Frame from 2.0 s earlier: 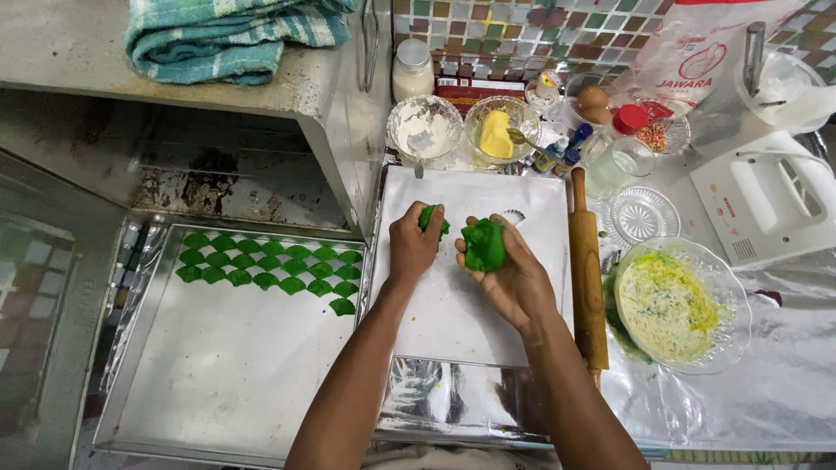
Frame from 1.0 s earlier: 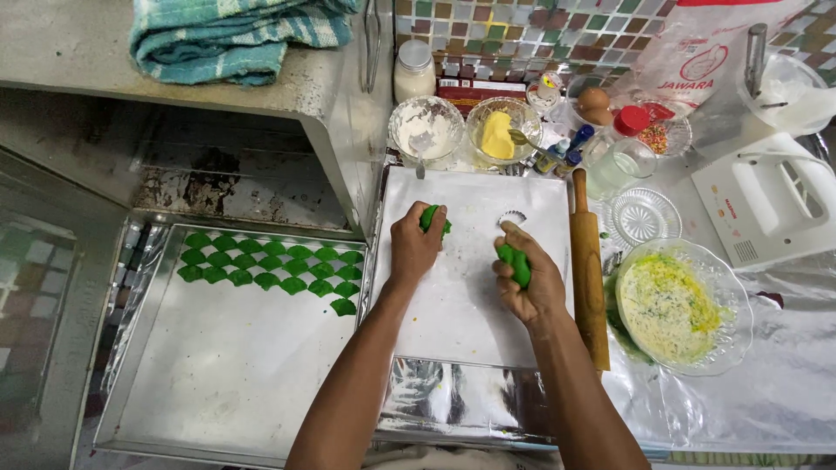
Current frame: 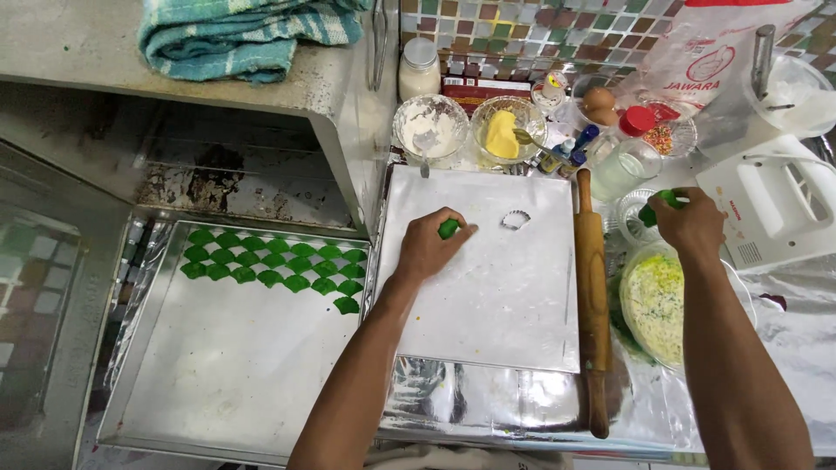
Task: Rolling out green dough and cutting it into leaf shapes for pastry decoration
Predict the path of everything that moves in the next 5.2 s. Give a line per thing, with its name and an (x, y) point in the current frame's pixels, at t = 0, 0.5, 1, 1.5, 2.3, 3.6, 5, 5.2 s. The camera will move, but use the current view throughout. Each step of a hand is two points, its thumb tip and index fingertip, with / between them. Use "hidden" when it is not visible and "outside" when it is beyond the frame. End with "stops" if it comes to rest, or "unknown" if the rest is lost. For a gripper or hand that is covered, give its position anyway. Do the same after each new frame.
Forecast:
green dough piece: (448, 228) (439, 222) (434, 224) (473, 232) (510, 266) (508, 277) (522, 300) (531, 299)
left hand: (475, 227)/(462, 233) (450, 216)/(458, 190) (452, 209)/(435, 239) (493, 208)/(493, 179) (485, 227)/(501, 195) (498, 214)/(496, 174) (523, 252)/(520, 201) (535, 262)/(532, 212)
right hand: (654, 199)/(670, 194) (650, 204)/(670, 225) (662, 192)/(662, 185) (557, 219)/(564, 192) (538, 236)/(546, 186) (527, 308)/(525, 226) (648, 285)/(624, 190) (606, 248)/(607, 168)

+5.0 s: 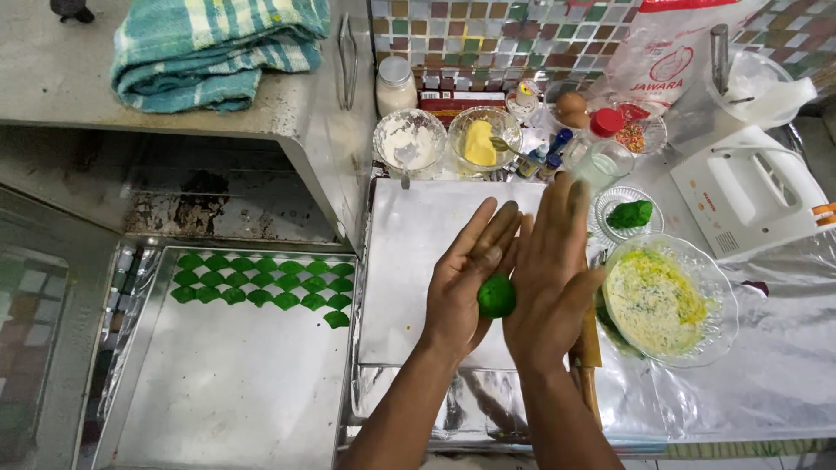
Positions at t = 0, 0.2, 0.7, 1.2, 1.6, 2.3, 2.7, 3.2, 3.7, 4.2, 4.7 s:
green dough piece: (496, 296) (506, 295) (463, 277) (508, 250) (488, 254) (505, 258) (518, 248) (483, 230) (471, 232) (453, 235) (461, 238)
left hand: (496, 251)/(492, 203) (511, 260)/(505, 213) (442, 224)/(444, 193) (513, 267)/(511, 227) (493, 259)/(503, 220) (513, 273)/(510, 209) (506, 261)/(483, 216) (479, 230)/(478, 210) (477, 241)/(470, 222) (456, 245)/(461, 226) (465, 237)/(465, 222)
right hand: (602, 271)/(582, 185) (562, 239)/(566, 166) (492, 269)/(503, 231) (518, 252)/(521, 231) (490, 289)/(491, 265) (518, 270)/(491, 247) (519, 239)/(500, 249) (511, 239)/(508, 209) (482, 236)/(485, 222) (459, 250)/(461, 220) (478, 247)/(475, 222)

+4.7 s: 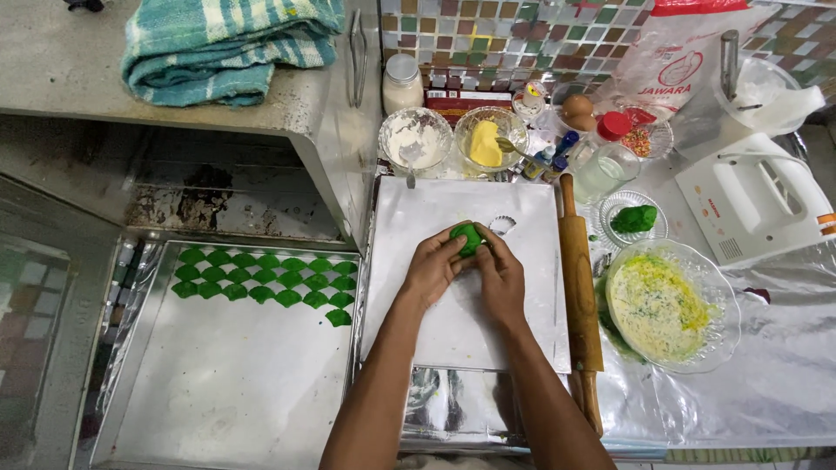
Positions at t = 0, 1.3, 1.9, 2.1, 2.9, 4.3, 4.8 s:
green dough piece: (465, 239) (469, 243) (457, 243) (446, 252) hidden (510, 292) (515, 302)
left hand: (469, 238)/(469, 222) (475, 240)/(476, 226) (469, 240)/(466, 228) (456, 238)/(445, 236) (465, 239)/(475, 219) (485, 264)/(519, 227) (502, 261)/(501, 225)
right hand: (482, 249)/(480, 223) (478, 234)/(472, 235) (516, 230)/(484, 226) (518, 231)/(483, 229) (515, 235)/(512, 208) (528, 244)/(532, 197) (539, 269)/(557, 214)

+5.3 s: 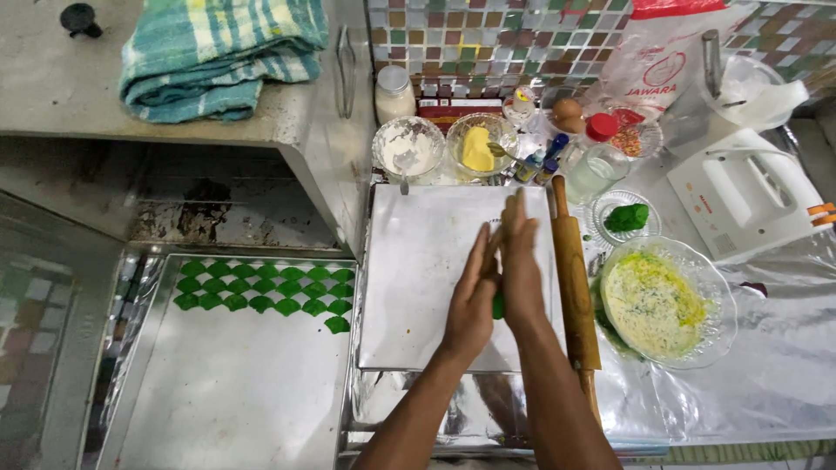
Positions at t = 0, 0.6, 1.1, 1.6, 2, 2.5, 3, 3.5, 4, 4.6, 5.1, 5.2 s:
green dough piece: (499, 305) hidden hidden (483, 273) (466, 268) (493, 267) (472, 261) (474, 267) (478, 261) (468, 267) (499, 251) (496, 254)
left hand: (496, 278)/(485, 223) (472, 245)/(478, 236) (468, 260)/(492, 247) (480, 241)/(480, 229) (437, 214)/(459, 195) (490, 251)/(497, 228) (475, 249)/(484, 209) (443, 234)/(482, 218) (425, 232)/(490, 214) (419, 234)/(474, 214) (481, 238)/(459, 218) (498, 246)/(486, 221)
right hand: (536, 210)/(522, 186) (465, 238)/(484, 188) (492, 235)/(503, 196) (484, 278)/(506, 200) (454, 259)/(476, 203) (538, 195)/(538, 160) (519, 225)/(497, 212) (486, 250)/(476, 242) (455, 265)/(455, 265) (464, 266)/(504, 237) (509, 248)/(498, 234) (512, 251)/(496, 245)

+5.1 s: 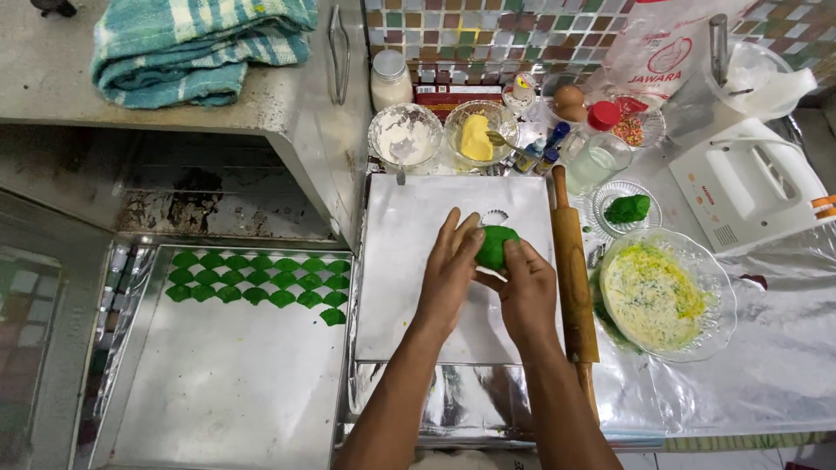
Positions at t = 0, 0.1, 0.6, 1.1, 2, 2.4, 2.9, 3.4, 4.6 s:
green dough piece: (495, 247) (493, 249) (474, 247) (461, 247) stops
small metal leaf cutter: (495, 218) (495, 218) (495, 218) (495, 218) (495, 218) (495, 218) (495, 218) (495, 218) (507, 205)
left hand: (477, 233)/(455, 212) (494, 241)/(483, 216) (468, 247)/(463, 222) (455, 242)/(454, 226) (471, 265)/(472, 239) (447, 264)/(454, 242) (454, 278)/(466, 254) (456, 281)/(452, 242) (461, 280)/(454, 243)
right hand: (506, 244)/(495, 229) (508, 246)/(492, 240) (475, 249)/(477, 241) (469, 249)/(478, 230) (443, 297)/(447, 251) (454, 254)/(461, 217) (443, 282)/(466, 239) (448, 290)/(467, 249) (463, 240)/(497, 199)

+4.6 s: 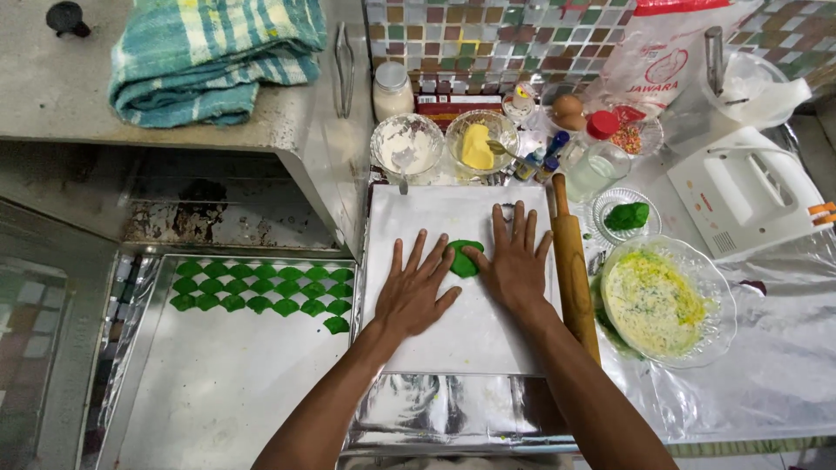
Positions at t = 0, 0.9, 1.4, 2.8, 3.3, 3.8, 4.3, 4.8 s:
wooden rolling pin: (575, 290) (575, 296) (601, 263) (475, 262) (478, 253) (477, 268) (478, 261) (475, 248)
left hand: (461, 287)/(454, 250) (462, 282)/(447, 235) (458, 278)/(443, 239) (412, 227)/(409, 237) (414, 215)/(409, 190) (416, 239)/(411, 210) (415, 234)/(400, 193) (430, 211)/(393, 175)
right hand: (463, 247)/(497, 207) (555, 235)/(572, 238) (620, 192)/(614, 173) (489, 260)/(490, 246) (482, 225)/(493, 217) (483, 253)/(497, 226) (481, 248)/(496, 218) (477, 219)/(492, 197)

